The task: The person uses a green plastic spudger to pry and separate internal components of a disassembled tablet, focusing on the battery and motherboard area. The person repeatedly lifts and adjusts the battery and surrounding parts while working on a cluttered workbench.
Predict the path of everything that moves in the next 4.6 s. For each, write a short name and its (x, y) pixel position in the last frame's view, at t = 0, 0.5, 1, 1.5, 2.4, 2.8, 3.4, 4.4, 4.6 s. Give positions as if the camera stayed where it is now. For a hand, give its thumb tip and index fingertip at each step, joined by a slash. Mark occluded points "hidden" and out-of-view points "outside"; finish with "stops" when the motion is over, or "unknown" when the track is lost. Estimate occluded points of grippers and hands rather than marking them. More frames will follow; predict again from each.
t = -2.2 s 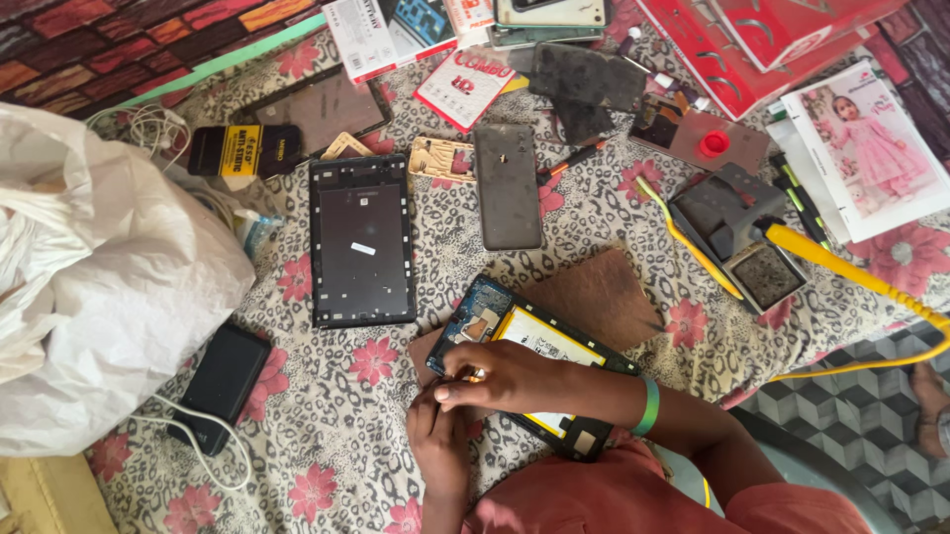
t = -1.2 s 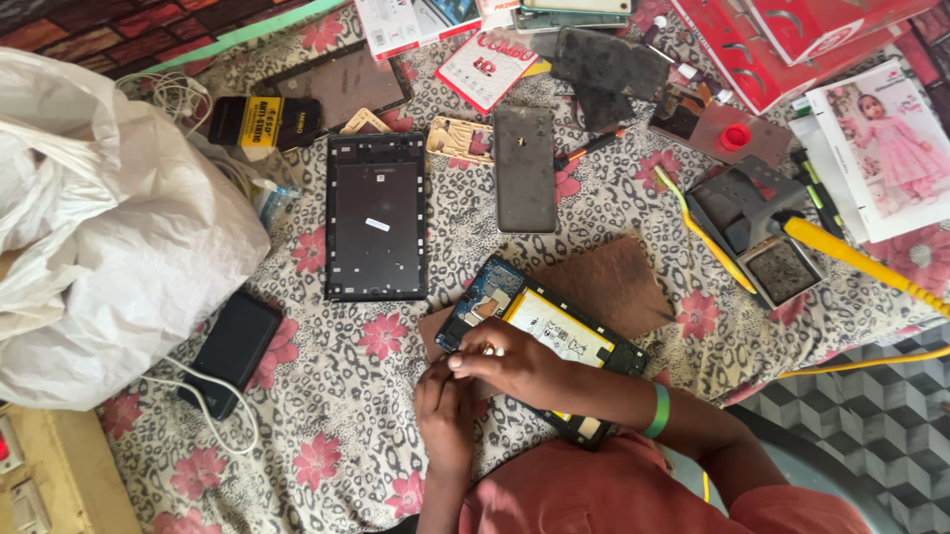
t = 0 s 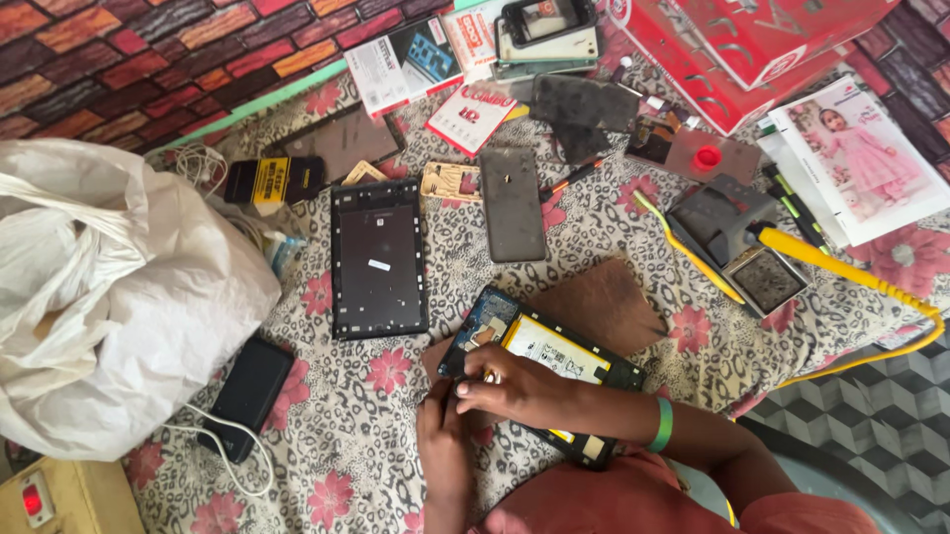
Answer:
left hand: (461, 412)/(456, 383) (450, 403)/(447, 380) (451, 403)/(452, 381) (448, 408)/(454, 377) (456, 401)/(454, 385) (480, 409)/(452, 397) (472, 401)/(455, 398) stops
right hand: (471, 413)/(463, 389) (468, 404)/(458, 386) (471, 409)/(462, 386) (471, 397)/(473, 373) (478, 416)/(469, 409) (482, 406)/(478, 388) (469, 402)/(464, 377) (474, 402)/(466, 380) (477, 412)/(475, 383)

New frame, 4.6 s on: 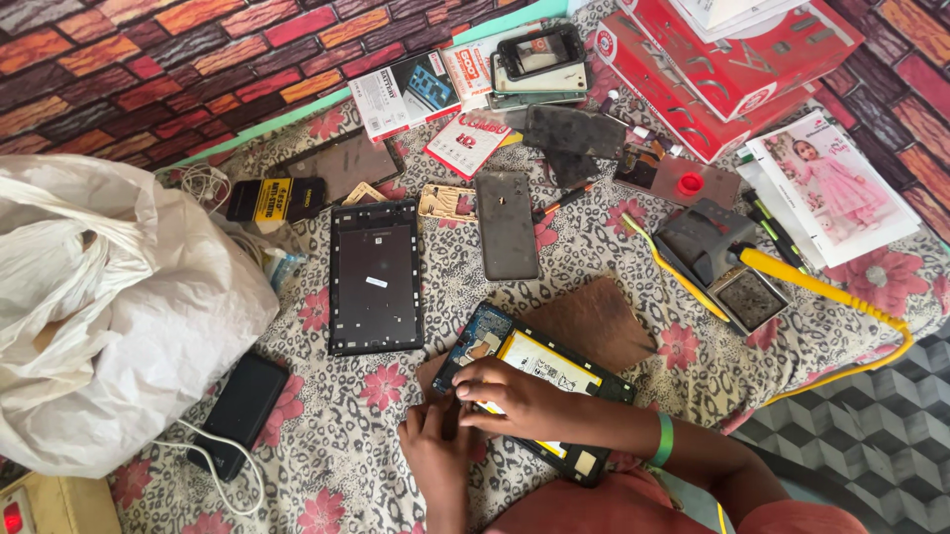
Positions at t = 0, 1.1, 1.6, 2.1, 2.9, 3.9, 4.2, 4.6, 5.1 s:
green and black precision screwdriver: hidden hidden (474, 389) (490, 389) (565, 328) (581, 325) stops
left hand: (464, 415)/(447, 395) (456, 413)/(447, 401) (458, 409)/(457, 396) (453, 411)/(449, 393) (466, 407)/(452, 396) (446, 407)/(445, 393) (452, 394)/(450, 396) (450, 399)/(452, 394) (459, 413)/(454, 401)
right hand: (470, 419)/(469, 389) (475, 414)/(459, 400) (462, 405)/(465, 376) (483, 396)/(479, 384) (559, 349)/(590, 313) (581, 342)/(609, 306) (581, 342)/(610, 307) (584, 341)/(616, 307) (586, 341)/(620, 305)

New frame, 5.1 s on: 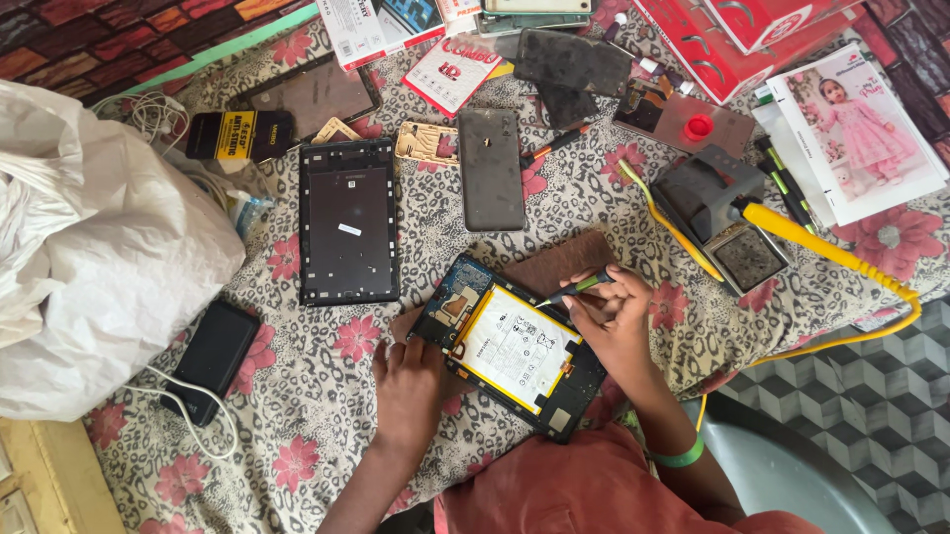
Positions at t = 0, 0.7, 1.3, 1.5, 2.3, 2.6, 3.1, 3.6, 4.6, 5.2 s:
green and black precision screwdriver: (573, 289) (579, 299) (557, 332) (536, 348) (466, 338) (455, 343) (454, 345) (432, 344) hidden (433, 336)
left hand: (438, 372)/(433, 359) (353, 256)/(352, 253) (359, 275)/(354, 274) (423, 369)/(427, 356) (419, 365)/(422, 346) (424, 356)/(416, 342) (425, 358)/(418, 344) (426, 360)/(418, 344) (433, 361)/(424, 344) (409, 363)/(415, 337)
right hand: (571, 304)/(609, 269) (567, 318)/(613, 294) (545, 347)/(593, 322) (528, 369)/(576, 345) (452, 352)/(479, 332) (451, 355)/(471, 338) (451, 356)/(471, 339) (430, 369)/(420, 354) (434, 368)/(413, 357) (432, 368)/(431, 349)

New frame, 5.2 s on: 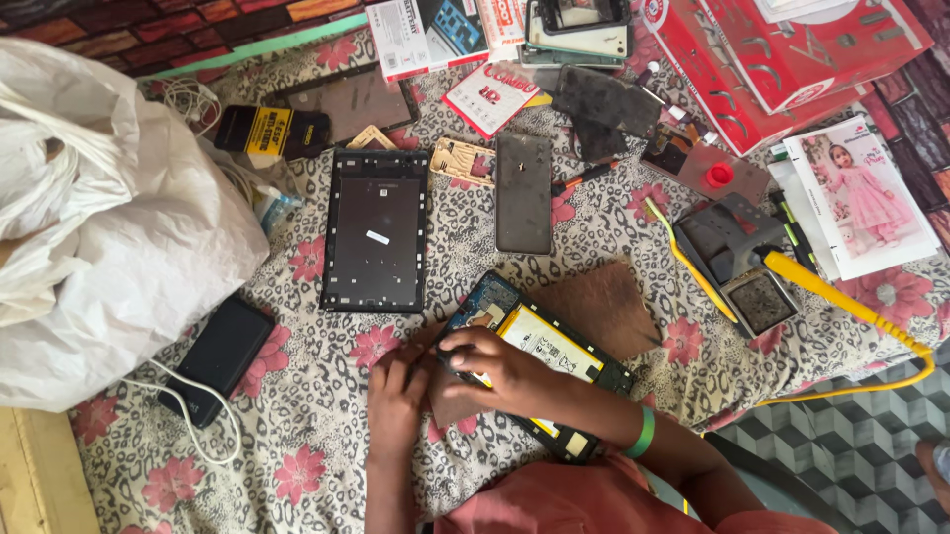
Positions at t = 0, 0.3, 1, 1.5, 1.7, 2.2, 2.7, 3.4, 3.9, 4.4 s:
green and black precision screwdriver: (457, 353) hidden hidden hidden hidden hidden (455, 374) hidden hidden hidden
right hand: (452, 385)/(457, 365) (461, 388)/(445, 378) (447, 381)/(449, 358) (446, 376)/(443, 351) (455, 372)/(451, 356) (457, 378)/(449, 360) (455, 385)/(450, 357) (442, 373)/(442, 344) (441, 369)/(453, 345) (439, 373)/(446, 357)

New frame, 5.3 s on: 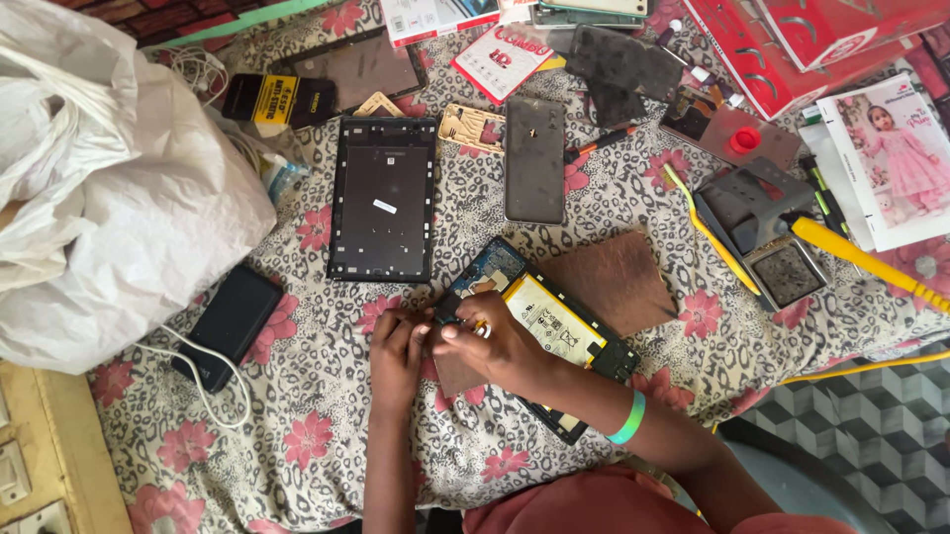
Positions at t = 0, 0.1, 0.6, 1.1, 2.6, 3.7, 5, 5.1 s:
green and black precision screwdriver: (465, 325) hidden hidden hidden (458, 334) (442, 331) (448, 332) (454, 326)
left hand: (427, 324)/(427, 312) (424, 322)/(426, 312) (424, 326)/(422, 317) (423, 329)/(423, 317) (440, 343)/(425, 316) stops
right hand: (448, 344)/(452, 329) (453, 333)/(453, 318) (445, 331)/(447, 309) (441, 335)/(425, 321) (445, 350)/(426, 335) (438, 344)/(438, 325) (448, 346)/(454, 321) (443, 345)/(458, 310)

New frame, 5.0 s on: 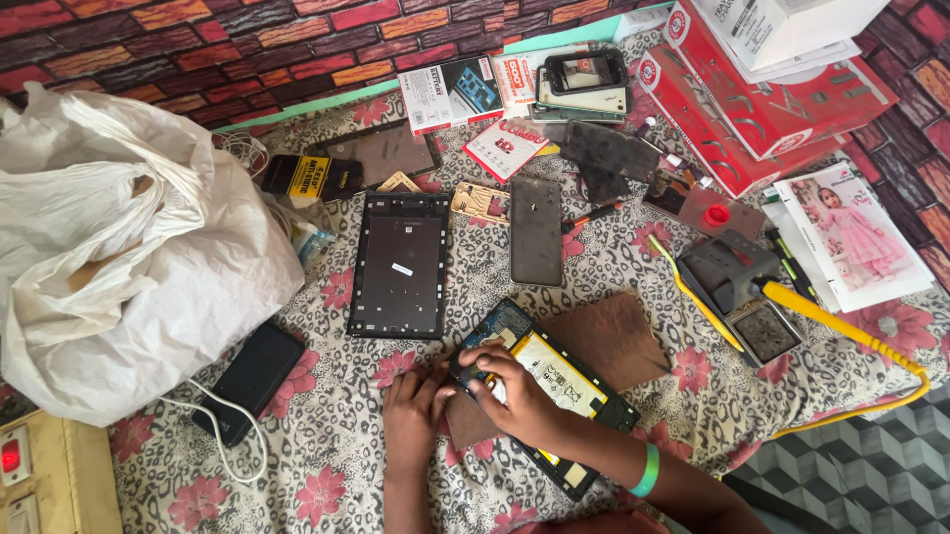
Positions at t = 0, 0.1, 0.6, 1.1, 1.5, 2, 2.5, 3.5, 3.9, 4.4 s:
green and black precision screwdriver: (471, 372) (476, 367) (476, 363) (481, 358) (478, 363) (478, 357) (483, 337) (432, 244) (430, 252) (440, 249)
left hand: (452, 388)/(441, 362) (452, 388)/(442, 362) (451, 387)/(441, 364) (450, 386)/(440, 364) (449, 386)/(441, 365) (454, 388)/(441, 363) (469, 400)/(433, 370) (464, 397)/(442, 367) (462, 393)/(444, 364) (458, 390)/(442, 363)
right hand: (469, 387)/(479, 360) (464, 387)/(481, 350) (462, 380)/(478, 343) (460, 366)/(480, 328) (465, 379)/(479, 347) (468, 373)/(482, 336) (484, 354)/(499, 305) (427, 255)/(452, 216) (426, 261)/(444, 228) (437, 257)/(463, 222)

